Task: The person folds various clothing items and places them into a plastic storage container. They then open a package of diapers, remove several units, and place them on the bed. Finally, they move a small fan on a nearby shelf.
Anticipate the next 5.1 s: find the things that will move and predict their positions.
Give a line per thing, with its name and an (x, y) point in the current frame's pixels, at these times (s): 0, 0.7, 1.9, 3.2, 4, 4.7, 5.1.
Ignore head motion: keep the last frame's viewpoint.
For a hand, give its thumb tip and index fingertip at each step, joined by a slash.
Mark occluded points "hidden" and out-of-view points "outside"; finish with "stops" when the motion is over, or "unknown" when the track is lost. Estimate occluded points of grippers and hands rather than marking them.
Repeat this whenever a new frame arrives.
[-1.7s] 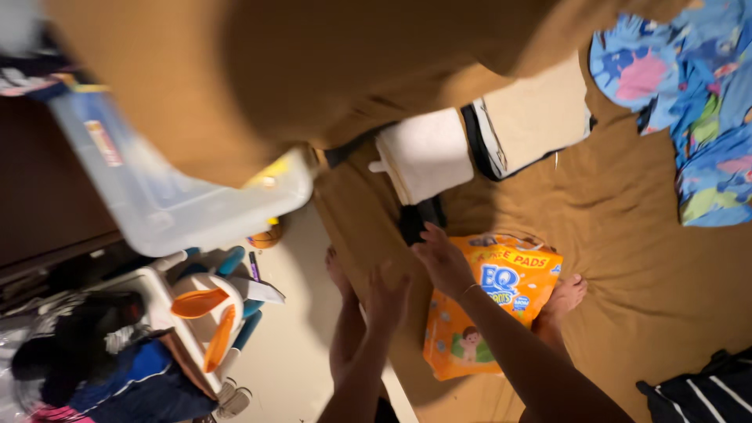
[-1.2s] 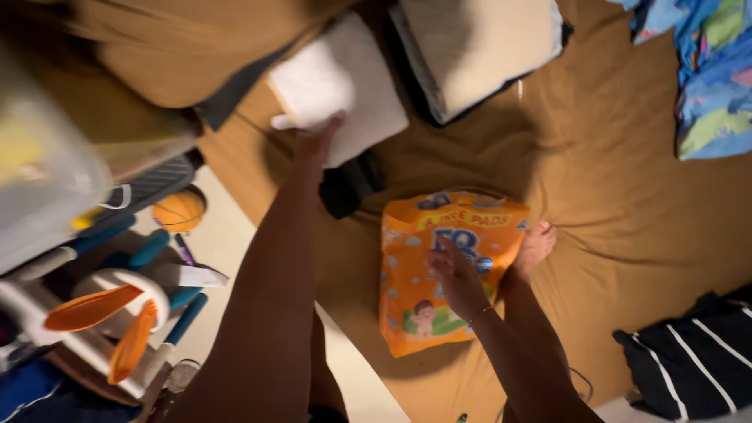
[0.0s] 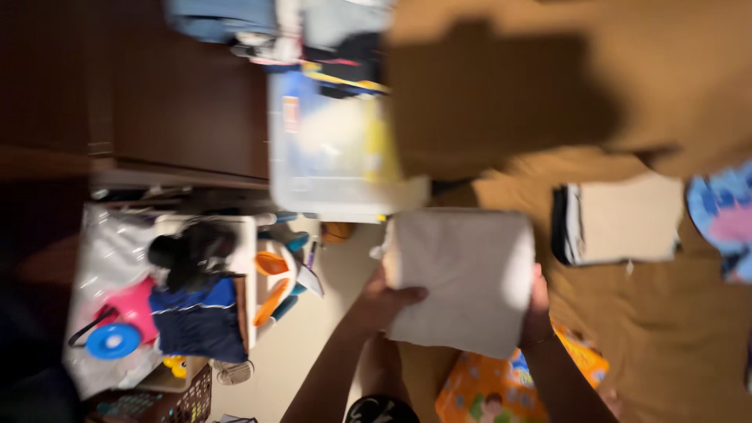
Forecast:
folded white cloth stack: (458, 280) (328, 150) (317, 168) (317, 168) (317, 168) hidden hidden
folded clothes stack with beige top: (619, 221) (619, 221) (619, 221) (642, 233) (428, 311) (328, 142) (328, 139)
black rolled socks: (472, 274) (472, 274) (504, 268) (469, 270) stops
left hand: (423, 294)/(400, 247) (286, 144)/(263, 133) (554, 281)/(522, 257) (635, 252)/(621, 246) (363, 361)/(366, 310) (255, 161)/(214, 107) (282, 154)/(248, 108)
right hand: (521, 272)/(491, 254) (355, 154)/(371, 141) (583, 317)/(579, 311) (654, 359)/(616, 345) (516, 300)/(496, 292) (369, 149)/(367, 143) (373, 151)/(369, 148)

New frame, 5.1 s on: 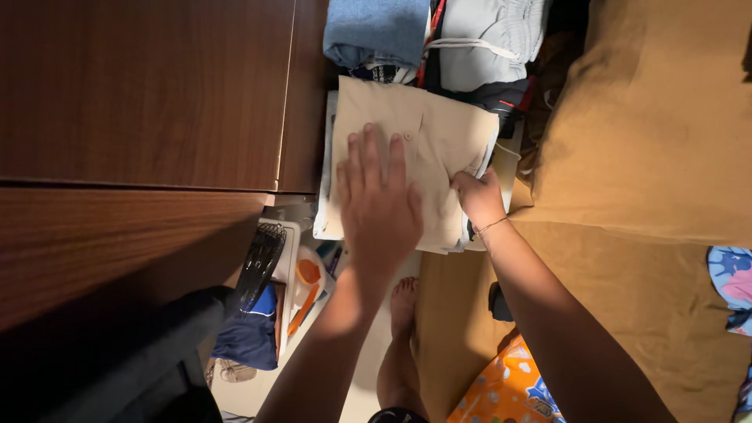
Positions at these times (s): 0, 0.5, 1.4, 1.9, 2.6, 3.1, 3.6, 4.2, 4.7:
folded clothes stack with beige top: (414, 162) (409, 178) stops
black rolled socks: (499, 302) (499, 302) (494, 294) (488, 294) (475, 336) (518, 368) outside outside outside
gray rolled socks: hidden (550, 300) (520, 297) (517, 298) (511, 334) (623, 411) outside outside outside
left hand: (405, 185)/(384, 137) (424, 199)/(392, 153) (501, 310)/(485, 283) (498, 301)/(490, 296) (470, 343)/(467, 331) (494, 413)/(513, 331) outside/(553, 405) outside outside
right hand: (457, 181)/(453, 177) (478, 221)/(495, 208) (515, 309)/(527, 296) (513, 304)/(513, 300) (515, 339)/(502, 326) outside/(585, 358) outside outside outside

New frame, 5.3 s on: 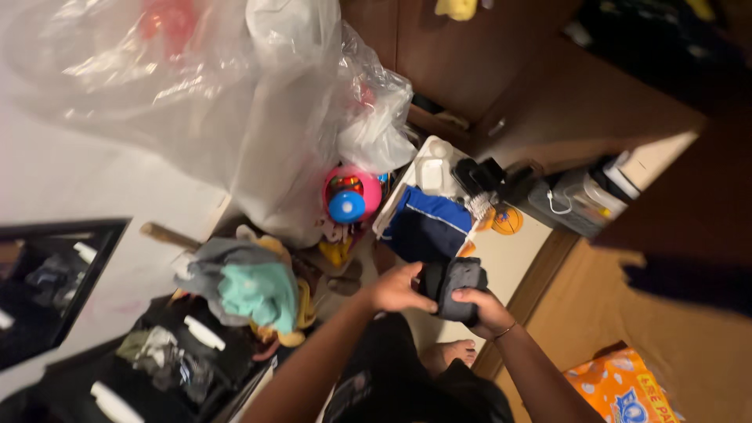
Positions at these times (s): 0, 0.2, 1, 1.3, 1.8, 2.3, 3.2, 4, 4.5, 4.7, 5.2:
black rolled socks: (432, 286) (422, 227) (423, 113) (398, 95) (390, 103) (391, 72) (409, 76) (409, 76) (409, 76) (409, 76) hidden
gray rolled socks: (464, 289) (454, 241) (425, 146) (396, 127) (393, 137) (390, 113) (410, 105) (449, 127) (432, 110) (428, 110) (435, 109)
large clear plastic bag: (229, 100) (229, 100) (250, 111) (240, 114) (245, 115) (246, 117) (259, 102) (287, 108) stops
wooden wardrobe drawer: (441, 120) (441, 120) (441, 120) (441, 120) (441, 120) (441, 120) (441, 120) (430, 123) (424, 114) stops
left hand: (435, 303)/(436, 274) (412, 188)/(395, 177) (339, 140)/(334, 126) (314, 153)/(308, 145) (302, 160)/(292, 150) (317, 164)/(310, 153) (342, 138)/(344, 123) (437, 125)/(435, 117) (417, 134)/(423, 116) (415, 149)/(419, 126) (411, 152)/(409, 132)
right hand: (460, 294)/(445, 279) (444, 239)/(435, 230) (413, 152)/(426, 135) (398, 138)/(400, 115) (397, 146)/(393, 127) (396, 106)/(394, 88) (406, 115)/(414, 88) (442, 139)/(456, 113) (432, 118)/(439, 104) (429, 116)/(436, 101) (418, 132)/(429, 109)

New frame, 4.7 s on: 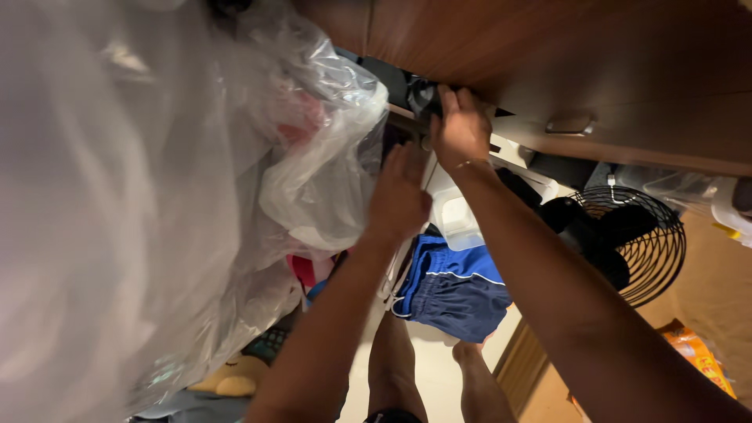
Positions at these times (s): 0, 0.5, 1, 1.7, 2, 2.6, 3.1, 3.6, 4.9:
folded blue shorts: (454, 291) (454, 291) (454, 291) (464, 283) (467, 289) (471, 295) outside outside outside
wooden wardrobe drawer: (417, 120) (418, 119) (418, 119) (439, 132) (439, 132) (439, 132) (439, 132) (439, 132) hidden
left hand: (423, 193)/(423, 152) (423, 214)/(411, 175) (399, 239)/(391, 213) (445, 290)/(400, 257) (445, 288)/(403, 264) (475, 328)/(422, 289) outside outside outside
right hand: (432, 119)/(441, 89) (414, 146)/(427, 101) (421, 150)/(439, 87) (474, 334)/(477, 315) (499, 335)/(517, 313) (497, 312)/(494, 293) (644, 410)/(599, 385) outside outside

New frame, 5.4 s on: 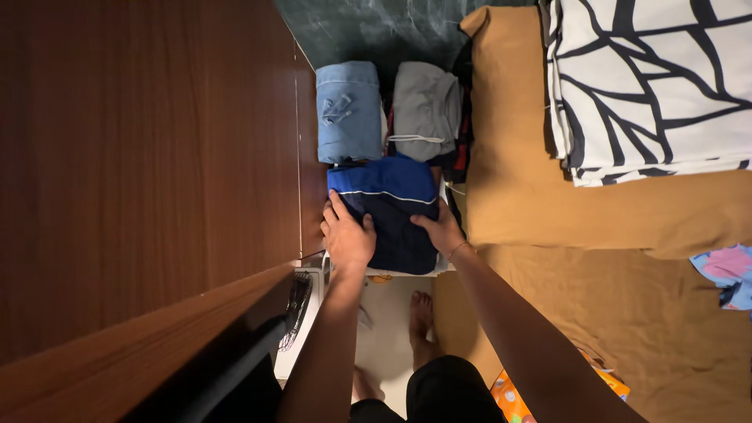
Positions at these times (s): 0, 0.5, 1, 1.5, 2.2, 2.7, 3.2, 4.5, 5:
left hand: (370, 218)/(329, 192) (361, 231)/(321, 200) (393, 238)/(362, 204) (406, 283)/(367, 253) outside outside outside unknown
right hand: (415, 218)/(424, 198) (410, 226)/(401, 211) (420, 221)/(431, 194) (407, 224)/(431, 182) (372, 396)/(363, 363) outside outside unknown

